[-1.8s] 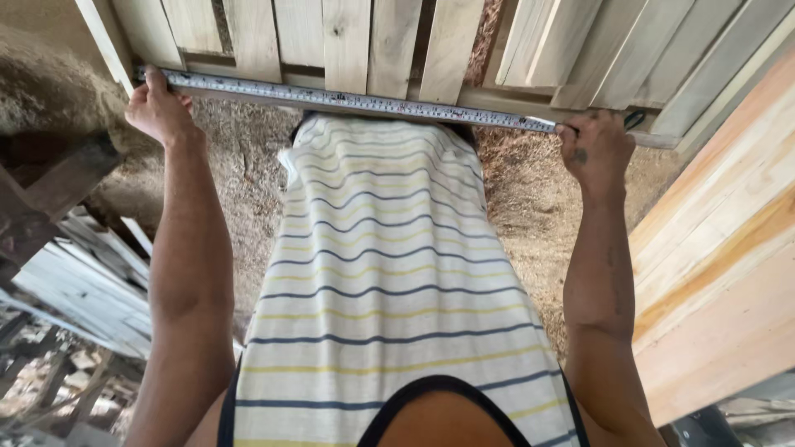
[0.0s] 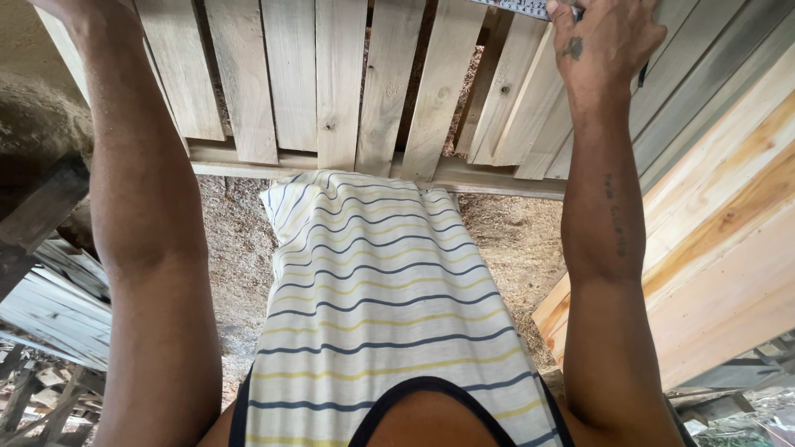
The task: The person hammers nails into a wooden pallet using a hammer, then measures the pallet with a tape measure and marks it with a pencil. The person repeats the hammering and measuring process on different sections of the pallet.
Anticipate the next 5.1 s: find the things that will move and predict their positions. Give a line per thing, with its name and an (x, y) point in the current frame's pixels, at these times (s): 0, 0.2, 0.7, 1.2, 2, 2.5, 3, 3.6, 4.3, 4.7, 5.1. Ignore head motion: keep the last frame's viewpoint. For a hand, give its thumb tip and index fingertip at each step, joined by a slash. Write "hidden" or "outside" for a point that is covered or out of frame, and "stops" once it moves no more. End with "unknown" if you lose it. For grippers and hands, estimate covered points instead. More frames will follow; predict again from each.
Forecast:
tape measure: (524, 6) (514, 7) (524, 7) (349, 2) (452, 73) (459, 65) (461, 56) (477, 68) (477, 68) (464, 57) (460, 56)
claw hammer: hidden hidden hidden hidden hidden hidden outside (476, 28) (474, 19) (430, 51) (424, 12)
right hand: (555, 10)/(578, 4) (552, 16)/(575, 14) (552, 6)/(576, 5) (514, 52)/(535, 26) (418, 101)/(458, 25) (411, 91)/(448, 40) (411, 88)/(451, 22) (415, 95)/(449, 41) (410, 101)/(452, 35) (414, 91)/(455, 35) (409, 100)/(455, 35)

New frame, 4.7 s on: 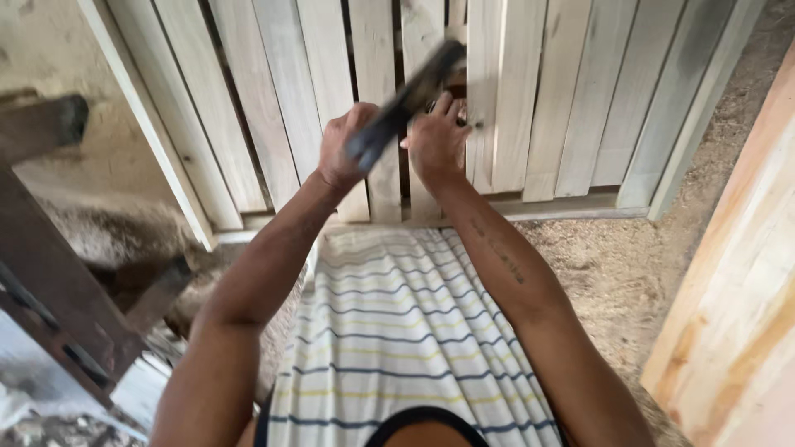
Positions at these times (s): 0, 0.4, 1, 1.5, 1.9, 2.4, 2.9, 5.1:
tape measure: (437, 109) (434, 110) (431, 110) (269, 214) (208, 221) (103, 151) (45, 32) outside
claw hammer: (400, 109) (395, 85) (300, 104) (231, 78) stops
left hand: (396, 122)/(381, 110) (384, 119)/(368, 119) (267, 140)/(261, 135) (223, 209)/(230, 182) (181, 204)/(190, 193) outside outside outside
right hand: (404, 145)/(425, 95) (401, 153)/(425, 96) (401, 149)/(418, 87) (257, 228)/(276, 193) (191, 227)/(215, 211) (199, 249)/(215, 242) (132, 176)/(180, 184) outside

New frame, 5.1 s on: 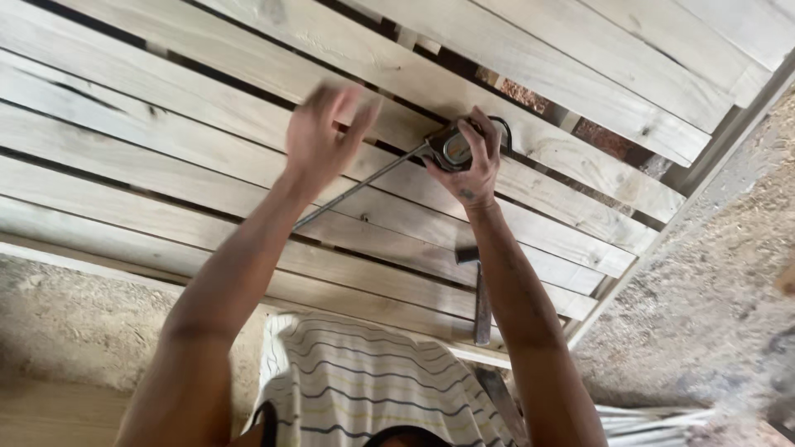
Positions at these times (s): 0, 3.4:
tape measure: (429, 149) (390, 156)
left hand: (370, 111)/(356, 96) (351, 254)/(336, 261)
right hand: (430, 155)/(461, 125) (448, 66)/(467, 54)

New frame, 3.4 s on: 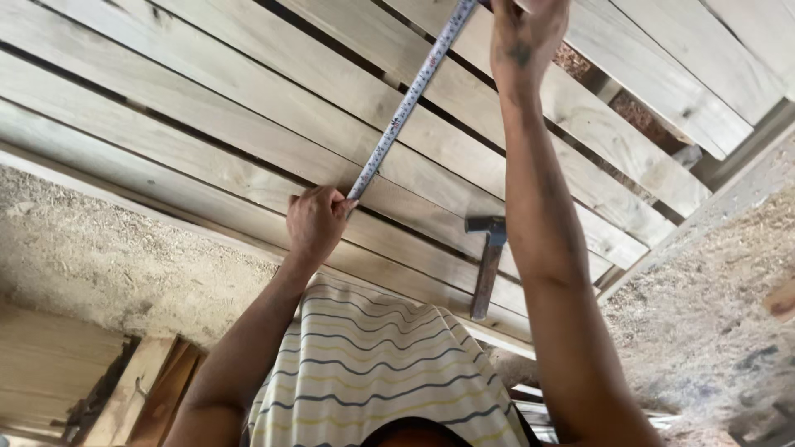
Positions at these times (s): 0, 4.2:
left hand: (357, 201)/(340, 206) (355, 114)/(340, 114)

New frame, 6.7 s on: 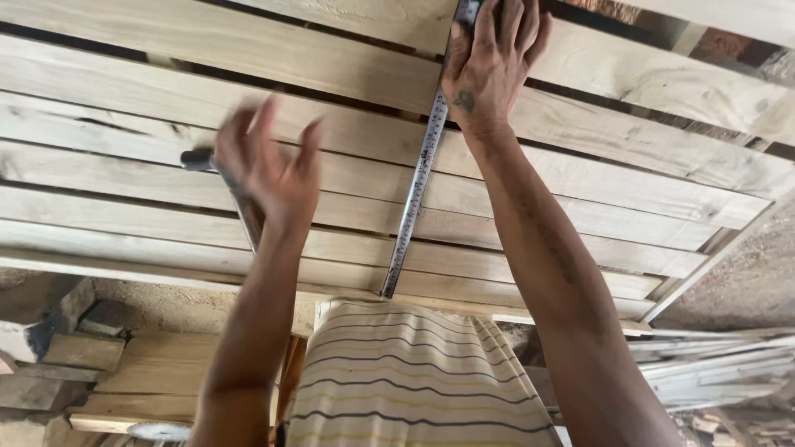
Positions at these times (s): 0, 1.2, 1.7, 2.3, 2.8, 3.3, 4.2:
tape measure: (426, 151) (428, 166) (425, 152) (424, 172) (424, 154) (434, 139) (397, 125)
claw hammer: (236, 192) (420, 101) (394, 88) (431, 70) (378, 33) (11, 181) outside
left hand: (327, 108)/(274, 82) (415, 136)/(395, 116) (417, 127)/(401, 106) (396, 107)/(380, 98) (335, 100)/(317, 68) (143, 198)/(108, 195) (330, 258)/(332, 247)
right hand: (469, 9)/outside (466, 22)/outside (469, 8)/outside (462, 10)/outside (464, 45)/outside (473, 7)/outside outside

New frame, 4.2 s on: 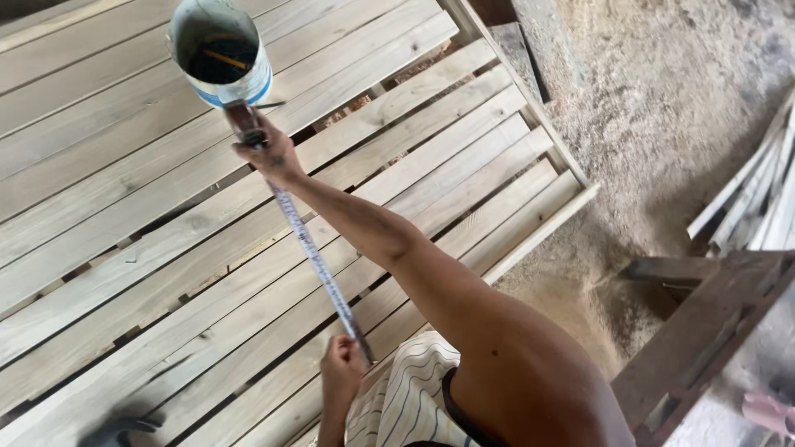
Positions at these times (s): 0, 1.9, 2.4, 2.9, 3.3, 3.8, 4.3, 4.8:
tape measure: (298, 230) (247, 310) (258, 308) (206, 303) (210, 305) (212, 310) (210, 316) (220, 325)
claw hammer: (118, 433) (118, 433) (118, 433) (118, 433) (118, 433) (118, 433) (118, 433) (110, 383)
left hand: (353, 348)/(351, 343) (277, 420)/(277, 428) (278, 419)/(277, 429) (277, 419)/(277, 428) (276, 422)/(278, 428) (273, 421)/(275, 429) (212, 429)/(197, 444) (139, 401)/(142, 411)

